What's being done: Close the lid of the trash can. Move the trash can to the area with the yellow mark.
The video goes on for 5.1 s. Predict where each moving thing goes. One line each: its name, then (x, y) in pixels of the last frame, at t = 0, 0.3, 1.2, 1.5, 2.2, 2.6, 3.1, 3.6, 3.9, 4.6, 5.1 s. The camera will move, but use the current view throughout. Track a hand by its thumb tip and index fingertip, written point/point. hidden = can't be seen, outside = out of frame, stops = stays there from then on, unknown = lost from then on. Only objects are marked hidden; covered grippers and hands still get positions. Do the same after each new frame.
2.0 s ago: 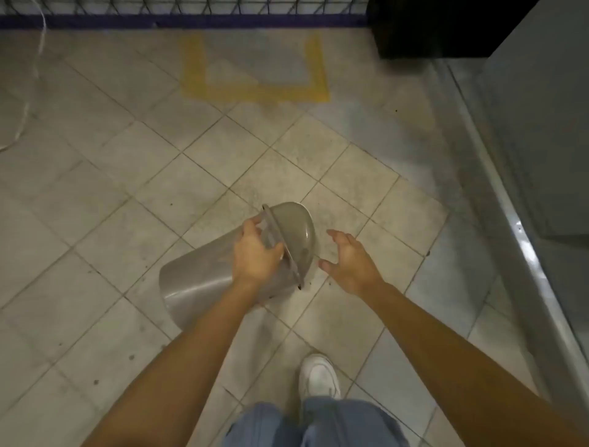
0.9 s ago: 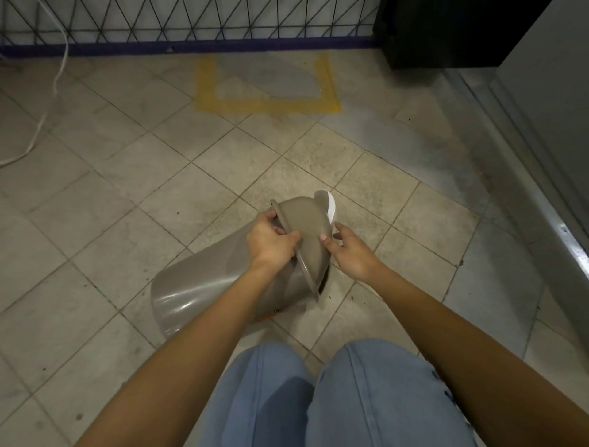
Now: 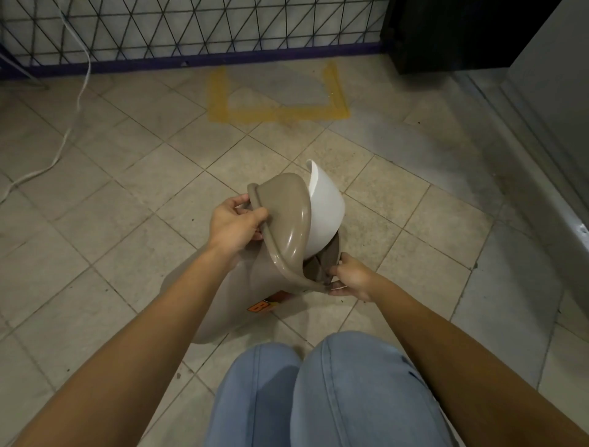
beige trash can with white swing lid: (262, 253) (270, 246) (282, 219) (279, 224) (279, 226) (281, 216) (282, 204) (283, 192) (289, 178) (295, 142) (295, 128)
left hand: (267, 213)/(250, 194) (258, 204)/(240, 187) (221, 219)/(221, 209) (215, 232)/(218, 211) (249, 265)/(221, 206) (262, 270)/(217, 192) (262, 252)/(224, 190) (264, 236)/(228, 179) (273, 218)/(240, 164) (278, 178)/(247, 135) (283, 159)/(242, 129)
right hand: (327, 271)/(326, 262) (328, 260)/(334, 248) (318, 251)/(345, 206) (310, 262)/(340, 211) (308, 282)/(336, 188) (306, 269)/(340, 180) (304, 253)/(338, 173) (309, 232)/(334, 160) (315, 215)/(340, 150) (318, 174)/(342, 119) (316, 159)/(344, 121)

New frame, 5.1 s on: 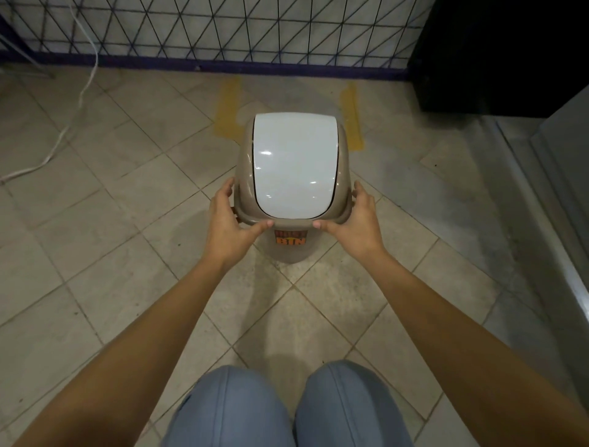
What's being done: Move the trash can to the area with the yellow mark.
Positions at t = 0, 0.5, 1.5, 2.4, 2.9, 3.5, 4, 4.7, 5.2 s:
beige trash can with white swing lid: (293, 184) (290, 170) (292, 119) (288, 96) (289, 75) (291, 56) (290, 48) (289, 43) (293, 27)
left hand: (274, 220)/(234, 178) (272, 205)/(235, 169) (273, 150)/(245, 112) (272, 135)/(279, 126) (269, 113)/(279, 101) (269, 94)/(278, 83) (268, 76)/(268, 59) (267, 67)/(254, 33) (272, 48)/(259, 15)
right hand: (311, 222)/(350, 180) (309, 205)/(341, 171) (313, 151)/(340, 105) (307, 130)/(303, 126) (309, 116)/(302, 105) (309, 92)/(301, 82) (305, 83)/(307, 51) (306, 65)/(328, 27) (312, 57)/(331, 12)

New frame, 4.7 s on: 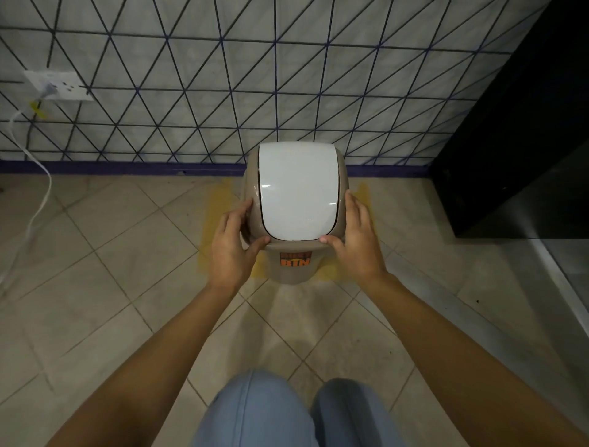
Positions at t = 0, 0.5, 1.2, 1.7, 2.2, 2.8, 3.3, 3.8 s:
beige trash can with white swing lid: (296, 209) (300, 177) (302, 144) (300, 136) stops
left hand: (266, 238)/(247, 199) (272, 204)/(253, 165) (289, 173)/(263, 134) (284, 161)/(260, 126) (282, 163)/(258, 131) (280, 162)/(257, 130) (281, 161)/(255, 119) (280, 162)/(255, 119)
right hand: (321, 235)/(350, 189) (326, 212)/(349, 157) (322, 174)/(345, 130) (318, 165)/(341, 128) (318, 164)/(340, 131) (316, 166)/(337, 133) (315, 164)/(338, 126) (317, 164)/(339, 123)

